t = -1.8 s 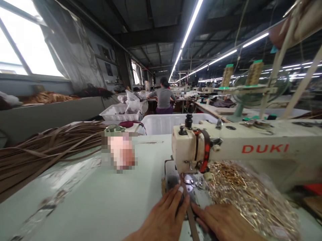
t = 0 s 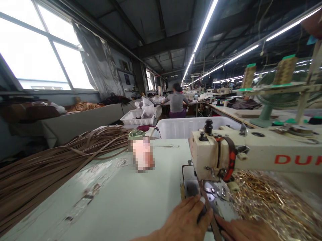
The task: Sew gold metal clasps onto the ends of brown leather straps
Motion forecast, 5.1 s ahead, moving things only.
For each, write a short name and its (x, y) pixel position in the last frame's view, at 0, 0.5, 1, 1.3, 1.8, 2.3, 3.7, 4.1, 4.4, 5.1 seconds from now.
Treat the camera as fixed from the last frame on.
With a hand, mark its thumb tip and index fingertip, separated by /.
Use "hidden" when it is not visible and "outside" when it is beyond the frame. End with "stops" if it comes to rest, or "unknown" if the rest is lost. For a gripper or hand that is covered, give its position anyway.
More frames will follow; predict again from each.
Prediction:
brown leather strap: (210, 216) (211, 220) (205, 202) (201, 186) (200, 184) (178, 152) (169, 196) (214, 237) (215, 226) (205, 203)
left hand: (206, 227)/(209, 211) outside/(214, 215) (212, 216)/(211, 210) (205, 195)/(203, 193) (203, 191)/(206, 189) (195, 190)/(202, 186) (188, 208)/(198, 198) outside/(205, 198) outside/(211, 212) (215, 235)/(210, 213)

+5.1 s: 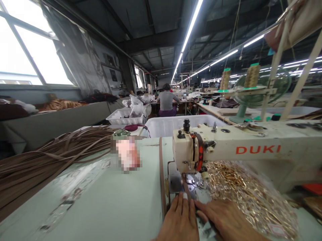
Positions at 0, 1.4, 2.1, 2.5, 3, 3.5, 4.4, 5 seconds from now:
left hand: (196, 220)/(193, 202) (194, 221)/(194, 205) (193, 221)/(194, 204) (193, 221)/(194, 205) (193, 225)/(195, 217) (195, 225)/(194, 216) (190, 227)/(195, 216) (192, 224)/(194, 214)
right hand: (204, 213)/(197, 208) (204, 213)/(195, 204) (205, 214)/(193, 201) (205, 214)/(191, 198) (206, 213)/(191, 202) stops

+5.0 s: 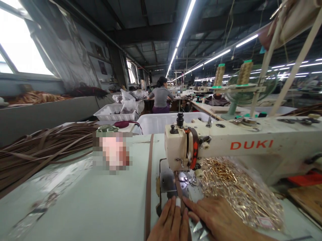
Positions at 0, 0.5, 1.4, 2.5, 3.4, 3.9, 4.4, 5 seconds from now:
brown leather strap: (180, 193) (180, 192) (180, 192) (181, 193) (179, 185) (180, 185) (180, 190) (182, 195)
left hand: (184, 223)/(186, 213) (186, 223)/(186, 211) (186, 226)/(187, 210) (182, 225)/(188, 212) (190, 227)/(187, 212) (187, 218)/(186, 212) (185, 222)/(185, 214) (180, 230)/(187, 213)

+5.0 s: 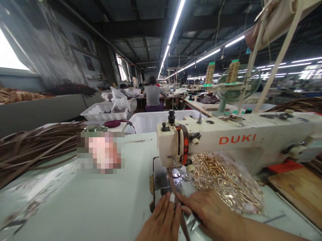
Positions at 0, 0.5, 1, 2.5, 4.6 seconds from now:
metal thread snips: (193, 221) (193, 222) (193, 222) (189, 212) hidden
left hand: (173, 224)/(179, 207) outside/(180, 208) outside/(179, 208) (176, 204)/(175, 205) unknown

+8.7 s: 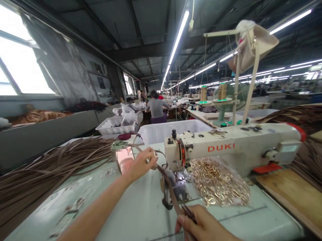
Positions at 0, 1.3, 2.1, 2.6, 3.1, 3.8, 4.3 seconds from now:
brown leather strap: (170, 187) (157, 171) (150, 178) (150, 177) (150, 176) (155, 174) (151, 177)
metal thread snips: (189, 214) (184, 222) (199, 187) hidden hidden (200, 188) hidden
gold metal clasp: hidden hidden hidden hidden hidden (190, 183) (179, 187)
left hand: (158, 157)/(154, 164) (159, 139)/(159, 140) (167, 189)/(170, 196) unknown
right hand: (176, 216)/(176, 232) (174, 224)/(179, 239) (192, 185)/(189, 205) (205, 178)/(211, 188) (206, 168)/(207, 167) (193, 184)/(191, 188) (182, 196)/(177, 190)

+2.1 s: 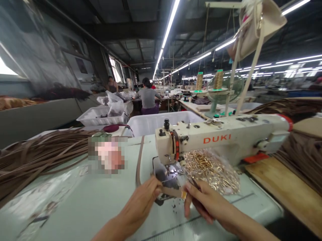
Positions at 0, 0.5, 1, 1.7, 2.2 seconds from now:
brown leather strap: (139, 175) (139, 173) (139, 172) (146, 170) (141, 174)
gold metal clasp: hidden hidden hidden (184, 178) (172, 182)
right hand: (187, 182)/(182, 203) (200, 172)/(205, 181) (200, 160)/(200, 159) (188, 179)/(185, 182) (175, 192)/(170, 185)

